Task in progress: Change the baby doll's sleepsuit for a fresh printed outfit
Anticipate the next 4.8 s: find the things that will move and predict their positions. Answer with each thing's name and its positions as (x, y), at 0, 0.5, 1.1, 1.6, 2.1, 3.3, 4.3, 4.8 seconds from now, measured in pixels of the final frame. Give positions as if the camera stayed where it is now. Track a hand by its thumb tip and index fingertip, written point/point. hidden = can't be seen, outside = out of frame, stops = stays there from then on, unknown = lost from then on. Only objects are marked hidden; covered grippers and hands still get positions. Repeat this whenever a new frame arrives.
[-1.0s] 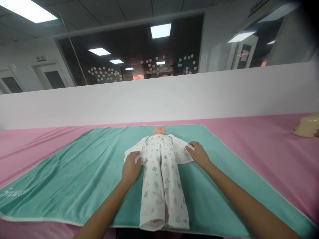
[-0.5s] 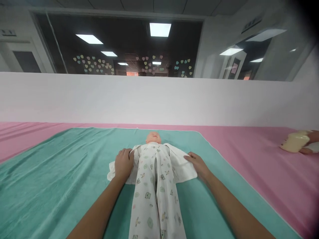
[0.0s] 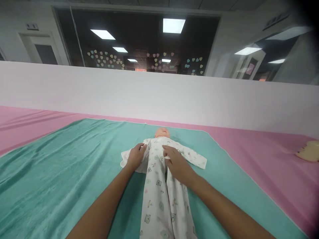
white printed baby shirt: (159, 147) (164, 148) (171, 150) (173, 153) (169, 151) (166, 150) stops
left hand: (145, 145)/(146, 145) (150, 135)/(150, 139) (167, 162)/(165, 153) (169, 168)/(166, 176) (163, 147)/(161, 141) (153, 147)/(153, 146) (154, 147)/(157, 147) (145, 178)/(147, 173)
right hand: (169, 158)/(165, 156) (181, 169)/(175, 167) (185, 166)/(180, 161) (184, 172)/(177, 169) (179, 174)/(174, 170) (177, 170)/(176, 168) (179, 177)/(172, 176) (185, 181)/(182, 177)

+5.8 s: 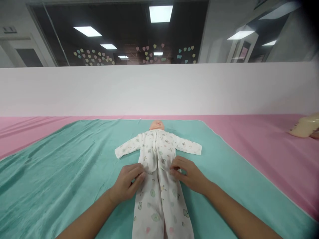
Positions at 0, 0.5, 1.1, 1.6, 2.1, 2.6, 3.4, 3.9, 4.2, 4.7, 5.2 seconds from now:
left hand: (142, 174)/(141, 180) (153, 132)/(156, 133) (155, 134)/(153, 135) (157, 130)/(156, 131) (158, 131)/(157, 132) (158, 131)/(156, 133) (155, 132)/(157, 129) (155, 132)/(153, 130) (155, 131)/(152, 130) (155, 131)/(153, 129) (153, 134)/(154, 133)
right hand: (173, 170)/(174, 173) (156, 132)/(160, 133) (158, 131)/(159, 134) (159, 129)/(159, 132) (160, 128)/(159, 131) (159, 131)/(159, 131) (157, 133)/(159, 130) (157, 133)/(158, 130) (157, 133)/(158, 130) (157, 133)/(159, 133) (156, 135)/(160, 137)

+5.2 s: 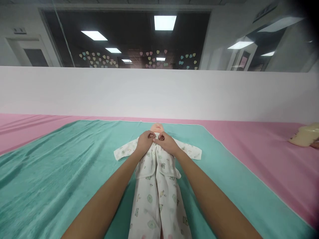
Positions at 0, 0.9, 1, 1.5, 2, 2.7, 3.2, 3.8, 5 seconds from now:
left hand: (154, 136)/(155, 135) (155, 142)/(157, 143) (156, 142)/(157, 142) (156, 142)/(156, 142) (157, 142)/(157, 142) (155, 145)/(155, 141) (157, 141)/(155, 139) (151, 152)/(157, 153) (158, 152)/(157, 155)
right hand: (157, 137)/(160, 139) (160, 141)/(160, 144) (160, 140)/(160, 143) (160, 142)/(160, 143) (161, 143)/(161, 143) (159, 145)/(160, 141) (161, 143)/(160, 142) (157, 158)/(162, 154) (162, 153)/(161, 157)

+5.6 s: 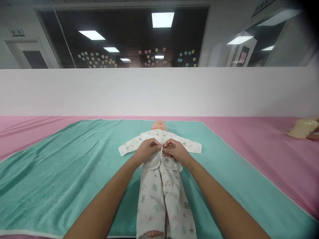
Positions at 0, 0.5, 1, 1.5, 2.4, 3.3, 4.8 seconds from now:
left hand: (161, 145)/(160, 148) (161, 149)/(161, 149) (159, 148)/(160, 146) (160, 146)/(159, 145) (158, 148)/(161, 149) (160, 146)/(159, 143) (124, 143)/(120, 145)
right hand: (164, 149)/(165, 148) (164, 150)/(167, 148) (163, 149)/(167, 148) (164, 149)/(166, 148) (162, 151)/(163, 149) (162, 149)/(164, 147) (201, 144)/(205, 150)

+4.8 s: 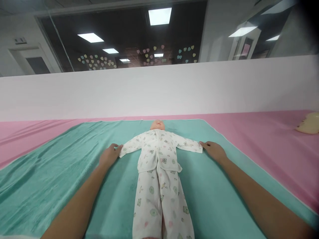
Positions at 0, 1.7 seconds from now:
right hand: (202, 143)/(206, 150) (189, 146)/(188, 138)

